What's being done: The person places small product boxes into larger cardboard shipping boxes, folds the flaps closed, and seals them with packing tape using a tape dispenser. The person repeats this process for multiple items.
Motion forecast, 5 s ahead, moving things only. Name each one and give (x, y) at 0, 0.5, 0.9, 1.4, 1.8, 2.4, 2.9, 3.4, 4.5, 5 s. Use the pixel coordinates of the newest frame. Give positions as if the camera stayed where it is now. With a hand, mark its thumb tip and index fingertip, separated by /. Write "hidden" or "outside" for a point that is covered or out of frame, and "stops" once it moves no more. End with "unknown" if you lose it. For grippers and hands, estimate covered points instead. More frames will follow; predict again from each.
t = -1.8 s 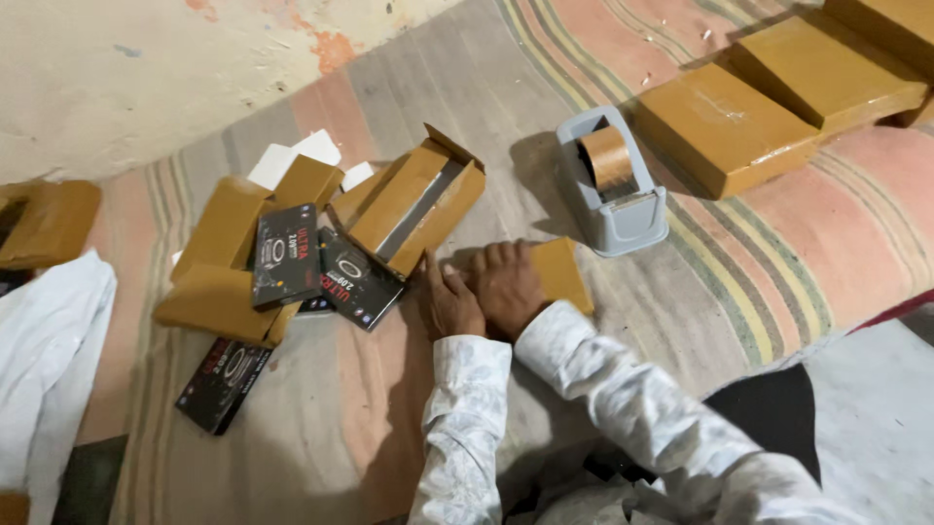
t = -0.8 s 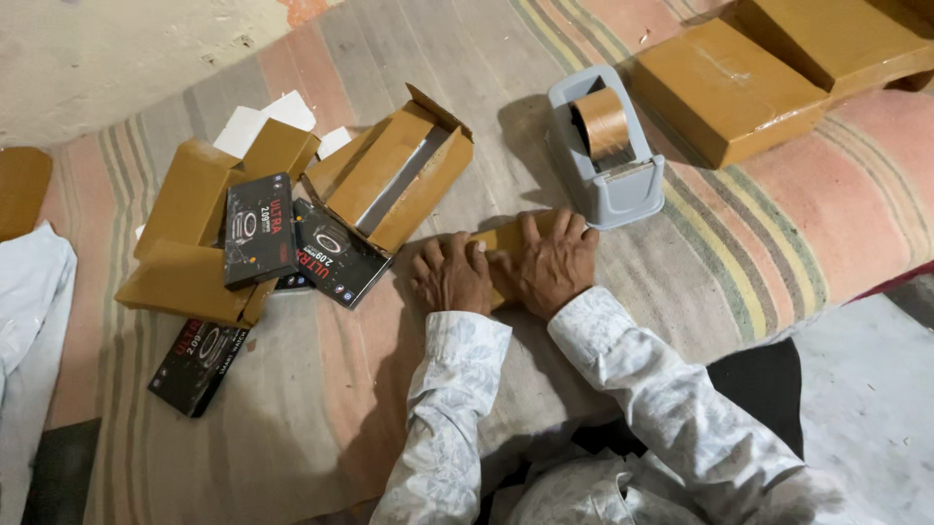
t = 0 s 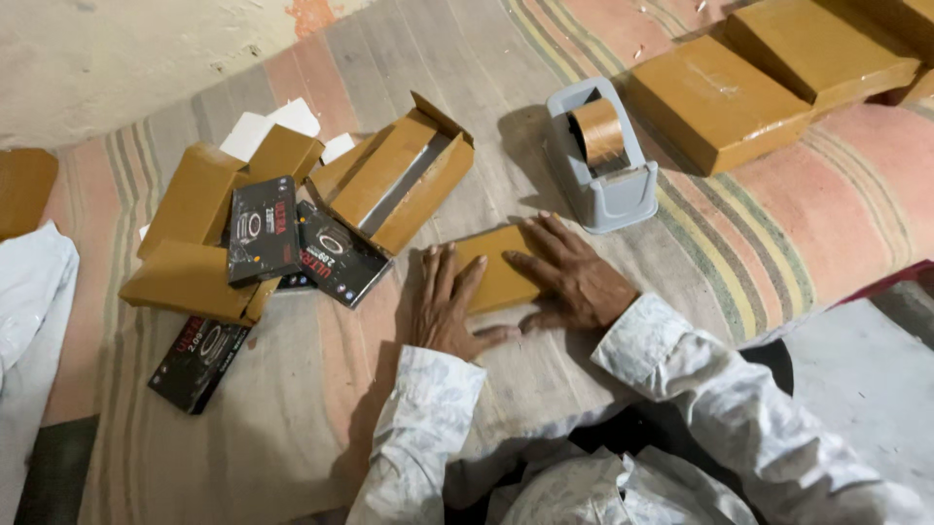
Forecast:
closed brown cardboard box: (493, 270) (508, 281) (514, 279) (503, 291) (518, 287) (502, 279) (482, 236) (479, 260) (760, 38) (760, 38)
brown cardboard box with flaps: (407, 178) (407, 178) (407, 178) (407, 178) (407, 178) (407, 178) (407, 178) (407, 178) (407, 178) (429, 199)
left hand: (503, 329)/(477, 255) (463, 253)/(438, 243) (475, 290)/(459, 261) (472, 305)/(440, 280) (498, 276)/(488, 256) (485, 258)/(472, 245) (463, 221)/(459, 214) (433, 263)/(423, 245) (441, 271)/(440, 259) (408, 235)/(411, 234)
right hand: (527, 319)/(515, 246) (528, 232)/(534, 213) (484, 281)/(492, 247) (543, 286)/(558, 241) (506, 292)/(513, 250) (509, 255)/(518, 236) (504, 213)/(503, 198) (529, 306)/(505, 223) (760, 127)/(798, 94) (566, 312)/(557, 288)

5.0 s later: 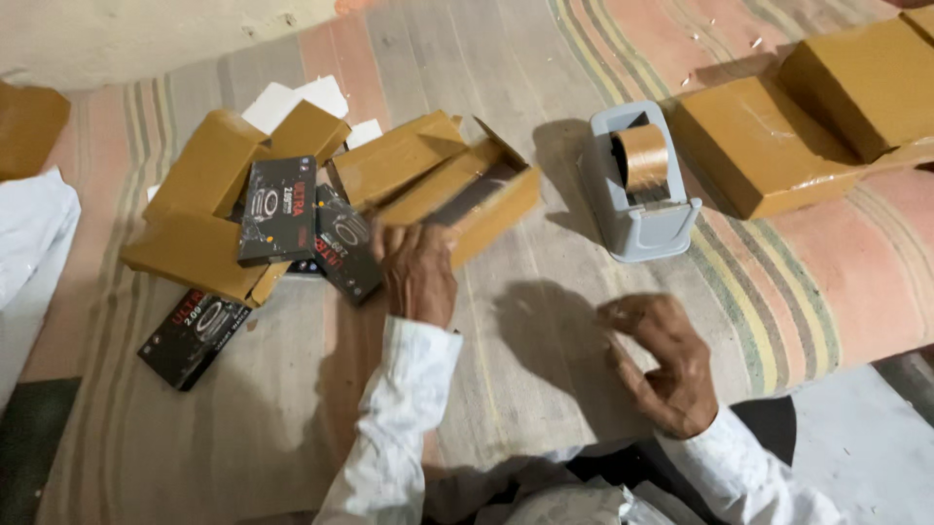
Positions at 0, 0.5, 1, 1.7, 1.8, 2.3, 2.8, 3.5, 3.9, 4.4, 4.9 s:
brown cardboard box with flaps: (464, 201) (511, 254) (501, 261) (507, 269) (507, 269) (495, 242) (482, 240) (490, 245) (495, 252) (494, 248) (486, 242)
black ULTRA product box: (347, 245) (347, 245) (363, 247) (525, 195) (551, 209) (597, 209) (545, 217) (490, 239) stops
left hand: (444, 237)/(447, 237) (409, 260)/(400, 248) (369, 257)/(342, 260) (498, 237)/(503, 217) (508, 248)/(514, 229) (504, 291)/(477, 239) (510, 285)/(462, 196) (508, 276)/(504, 221) (504, 270)/(498, 237) (486, 264)/(439, 198) (452, 220)/(433, 204)
right hand: (609, 344)/(601, 317) (570, 237)/(568, 228) (564, 230)/(555, 225) (585, 237)/(550, 209) (612, 207)/(571, 193) (627, 178)/(632, 170) (569, 213)/(633, 169) (550, 257)/(554, 228) (576, 262)/(598, 228) (578, 268)/(574, 231) (533, 282)/(542, 248)

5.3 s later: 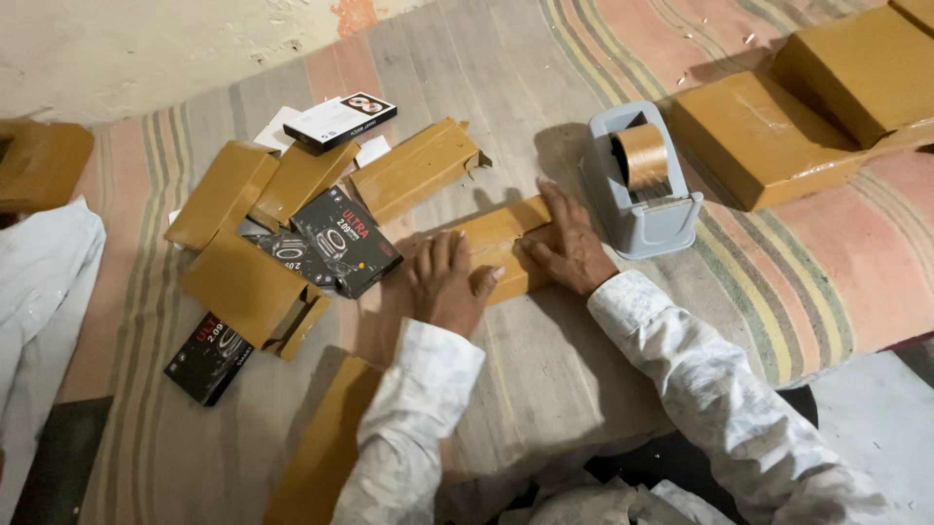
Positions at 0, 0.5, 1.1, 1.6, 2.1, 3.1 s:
brown cardboard box with flaps: (493, 252) (501, 253) (511, 265) (515, 271) (506, 269) (552, 220)
left hand: (501, 268)/(456, 224) (493, 249)/(466, 214) (520, 271)/(481, 233) (517, 268)/(490, 262) (523, 284)/(488, 248) (617, 233)/(544, 188)
right hand: (526, 245)/(537, 187) (547, 250)/(564, 216) (574, 272)/(574, 275) (579, 253)/(561, 226) (573, 252)/(572, 244) (596, 280)/(619, 246)

